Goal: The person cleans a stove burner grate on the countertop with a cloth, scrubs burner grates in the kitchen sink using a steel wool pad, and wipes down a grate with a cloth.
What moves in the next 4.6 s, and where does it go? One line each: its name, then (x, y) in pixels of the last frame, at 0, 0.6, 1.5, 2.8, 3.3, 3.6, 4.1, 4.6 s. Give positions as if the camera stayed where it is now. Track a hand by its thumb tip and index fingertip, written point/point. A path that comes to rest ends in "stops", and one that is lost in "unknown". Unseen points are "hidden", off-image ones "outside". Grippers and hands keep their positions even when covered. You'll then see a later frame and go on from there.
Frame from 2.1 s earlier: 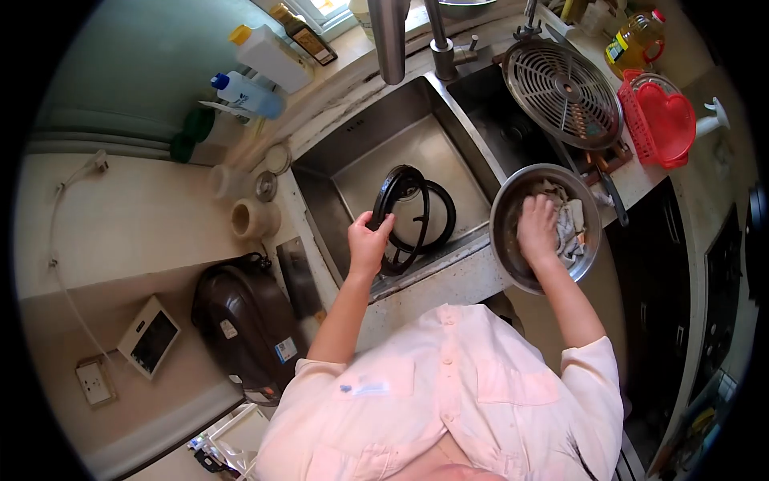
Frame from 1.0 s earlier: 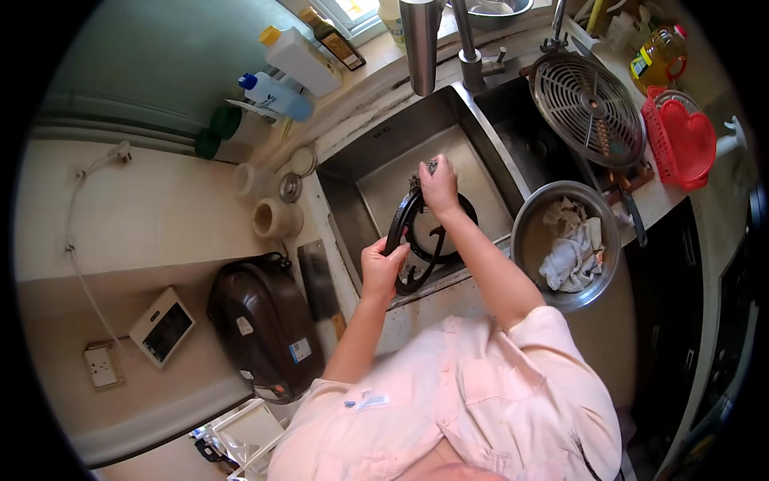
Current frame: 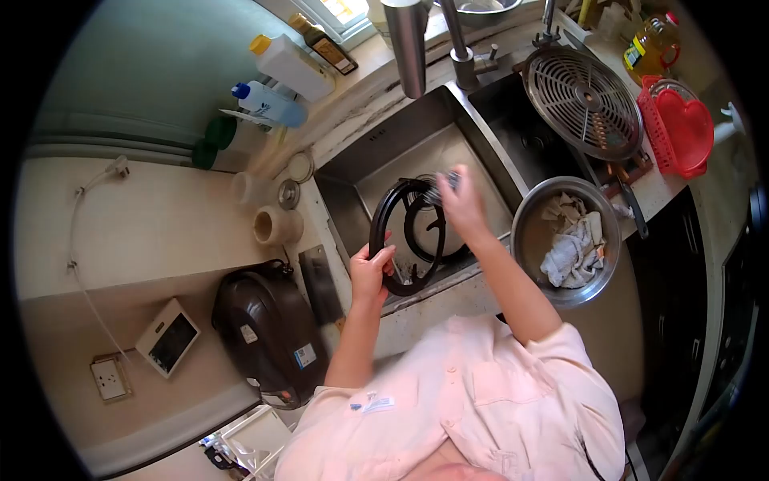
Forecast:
black round burner grate: (407, 237) (415, 228) (421, 227) (418, 226) (404, 240) (415, 233) (390, 235) (398, 229)
steel wool pad: (442, 188) (498, 202) (430, 189) (456, 193) (473, 198) (493, 214) (468, 220) (541, 204)
left hand: (393, 248)/(390, 235) (411, 236)/(408, 224) (414, 234)/(413, 243) (418, 258)/(409, 261) (375, 246)/(386, 244) (385, 238)/(388, 244) (358, 231)/(359, 239) (375, 224)/(375, 215)
right hand: (440, 173)/(450, 173) (496, 208)/(505, 193) (439, 171)/(434, 176) (443, 180)/(443, 183) (433, 219)/(435, 215) (457, 233)/(454, 223) (443, 229)/(466, 208) (526, 218)/(542, 204)

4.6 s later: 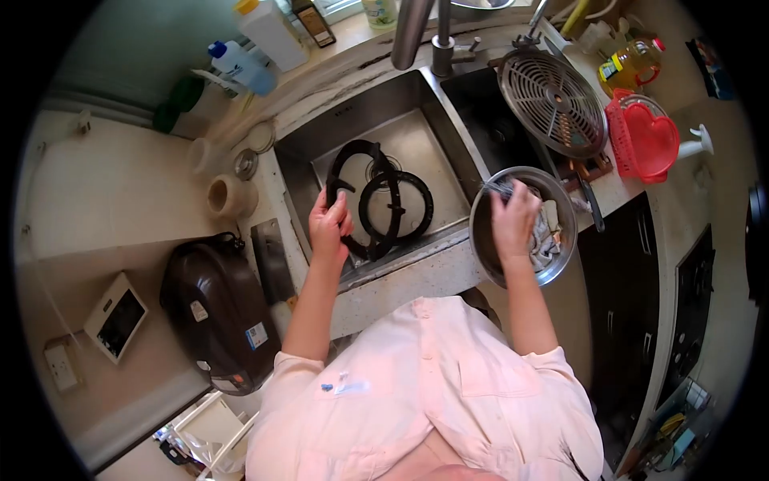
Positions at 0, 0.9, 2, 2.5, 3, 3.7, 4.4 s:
black round burner grate: (364, 200) (377, 209) (384, 197) (385, 197) (387, 202) (380, 204) (380, 204)
steel wool pad: (501, 191) (389, 150) (455, 212) stops
white cloth: (544, 238) (544, 238) (526, 243) (542, 245) (533, 233) (461, 201) (397, 154)
left hand: (341, 193)/(341, 184) (356, 207)/(353, 190) (355, 182)/(351, 190) (350, 189)/(353, 191) (355, 210)/(349, 205) (447, 164)/(465, 172) (406, 180)/(381, 156)
right hand: (490, 199)/(506, 187) (379, 151)/(386, 140) (523, 262)/(526, 242) (567, 235)/(560, 218) (542, 228)/(545, 218) (476, 208)/(466, 187) (383, 143)/(391, 141)

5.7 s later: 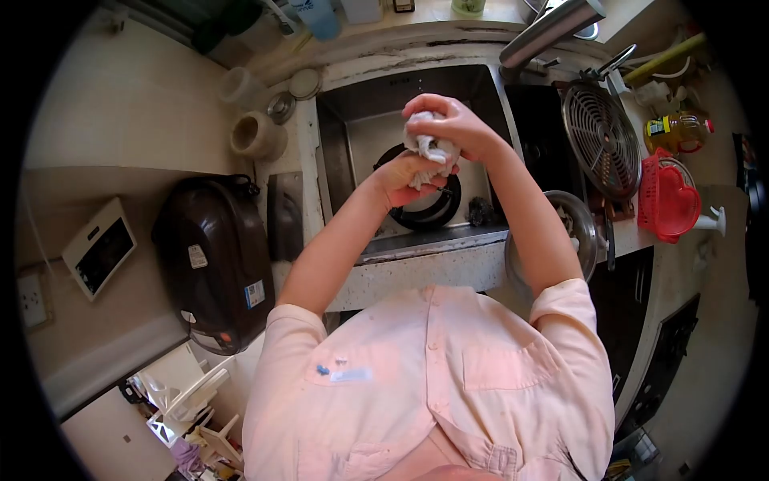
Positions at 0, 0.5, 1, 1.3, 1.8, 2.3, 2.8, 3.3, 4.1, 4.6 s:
black round burner grate: (415, 186) (415, 186) (415, 186) (415, 186) (415, 186) (415, 186) (415, 186) (412, 183) (420, 175) (416, 159)
white cloth: (429, 149) (421, 146) (434, 155) (429, 179) (435, 168) (400, 189) (438, 166) (455, 176) (476, 207) (514, 241)
left hand: (444, 158)/(452, 153) (444, 156)/(418, 132) (422, 147)/(454, 147) (451, 186)/(451, 180) (449, 184)/(428, 163) (370, 171)/(382, 165) (364, 141)/(362, 127) (377, 189)/(366, 190) (412, 148)/(413, 159) (403, 207)/(397, 215)
right hand: (410, 127)/(405, 116) (421, 125)/(424, 115) (425, 127)/(402, 119) (408, 151)/(406, 145) (444, 139)/(443, 139) (433, 180)/(426, 171) (450, 170)/(454, 151) (460, 201)/(459, 184) (463, 219)/(470, 177) (512, 262)/(517, 237)

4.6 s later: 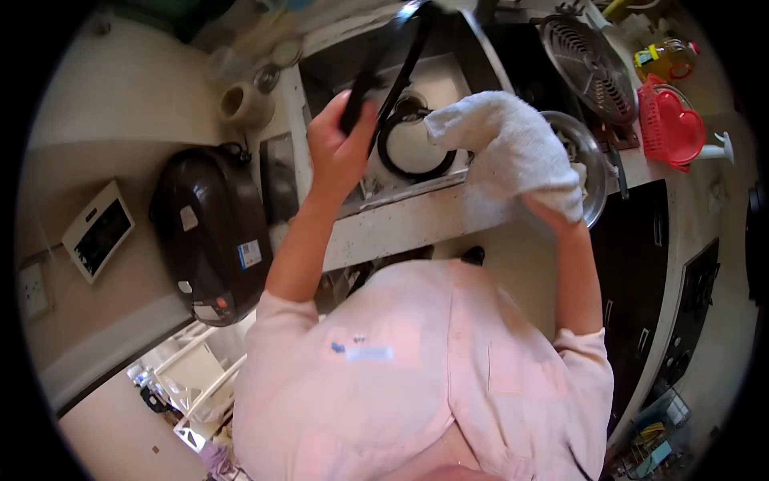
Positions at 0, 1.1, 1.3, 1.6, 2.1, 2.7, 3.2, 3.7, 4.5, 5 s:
black round burner grate: (387, 70) (672, 330) (672, 341) (664, 352) (656, 383) (677, 365) (682, 377) (682, 371) (688, 366) (692, 369)
white cloth: (511, 150) (663, 365) (664, 381) (661, 398) (658, 421) (664, 422) (690, 420) (685, 399) (672, 395) (678, 414)
left hand: (373, 100)/(370, 115) (708, 314)/(690, 321) (711, 309)/(695, 318) (700, 312)/(685, 321) (696, 364)/(681, 366) (712, 342)/(700, 349) (699, 391)/(698, 380) (690, 390)/(686, 385) (709, 369)/(707, 359) (719, 369)/(715, 358)
right hand: (513, 173)/(513, 145) (688, 365)/(688, 353) (679, 395)/(683, 384) (669, 400)/(671, 399) (661, 424)/(667, 417) (669, 421)/(671, 418) (694, 402)/(702, 407) (692, 385)/(693, 391) (671, 416)/(679, 400) (687, 411)/(691, 405)

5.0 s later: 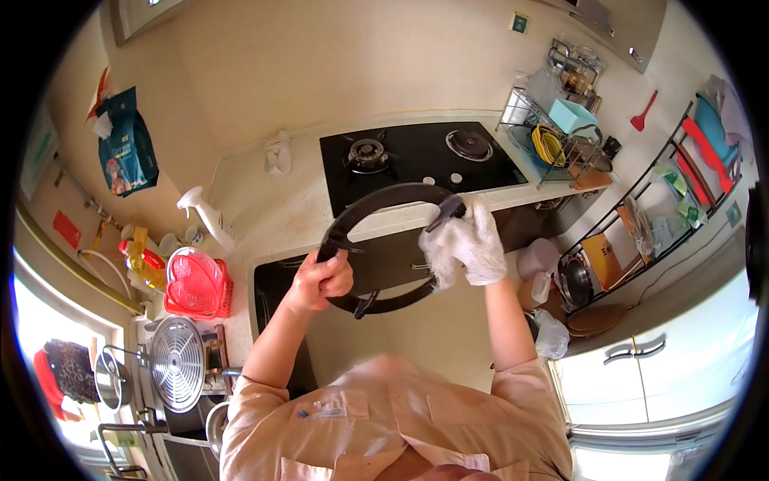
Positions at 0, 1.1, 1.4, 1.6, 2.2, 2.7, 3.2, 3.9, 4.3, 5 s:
black round burner grate: (393, 249) (405, 222) (393, 215) (397, 202) (393, 205) (369, 247) (382, 279) (404, 311) (407, 313) (413, 281)
white cloth: (465, 244) (474, 262) (494, 281) (438, 299) (406, 279) (401, 301) (428, 280) (424, 321) (442, 321) (451, 282)
left hand: (333, 260)/(325, 274) (330, 235)/(331, 263) (322, 234)/(321, 260) (329, 234)/(328, 256) (378, 216)/(366, 235) (383, 233)/(374, 245) (362, 252)/(397, 257) (369, 278)/(366, 274) (354, 282)/(381, 310) (374, 288)/(370, 289)
right hand: (458, 222)/(453, 207) (487, 266)/(465, 246) (436, 286)/(455, 262) (413, 297)/(429, 258) (426, 280)/(403, 273) (390, 308)/(391, 297) (409, 312)/(395, 289) (438, 293)/(429, 294) (470, 296)/(460, 290) (474, 277)/(475, 263)

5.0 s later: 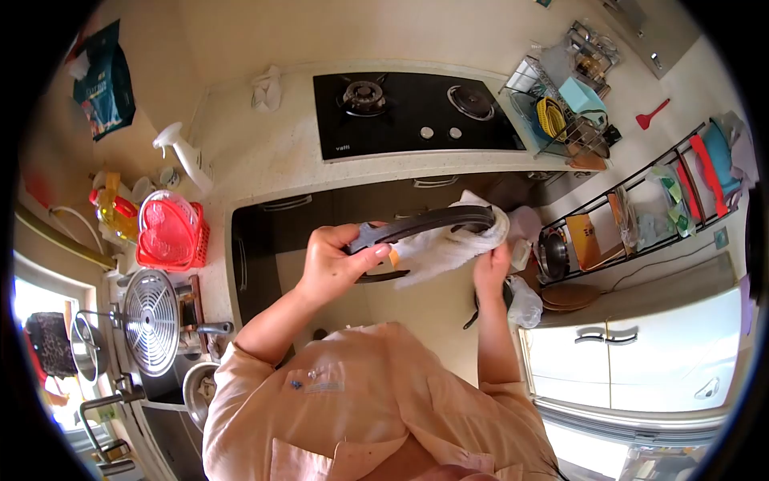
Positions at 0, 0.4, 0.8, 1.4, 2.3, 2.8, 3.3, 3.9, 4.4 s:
black round burner grate: (421, 238) (428, 232) (428, 278) (425, 277) (419, 276) (407, 260) (393, 259) (400, 270) (409, 249)
white cloth: (454, 242) (486, 233) (492, 214) (541, 161) (474, 240) (453, 240) (450, 238) (409, 267) (452, 242)
left hand: (385, 245)/(377, 245) (386, 250)/(386, 228) (390, 305)/(408, 294) (407, 300)/(430, 291) (400, 292)/(410, 294) (393, 279)/(404, 276) (378, 274)/(392, 271) (383, 287)/(394, 284) (368, 270)/(372, 240)
right hand: (480, 240)/(482, 226) (523, 239)/(516, 215) (534, 192)/(522, 186) (578, 141)/(560, 126) (466, 222)/(465, 214) (443, 237)/(441, 231) (454, 229)/(449, 220) (421, 244)/(409, 249) (471, 227)/(460, 218)

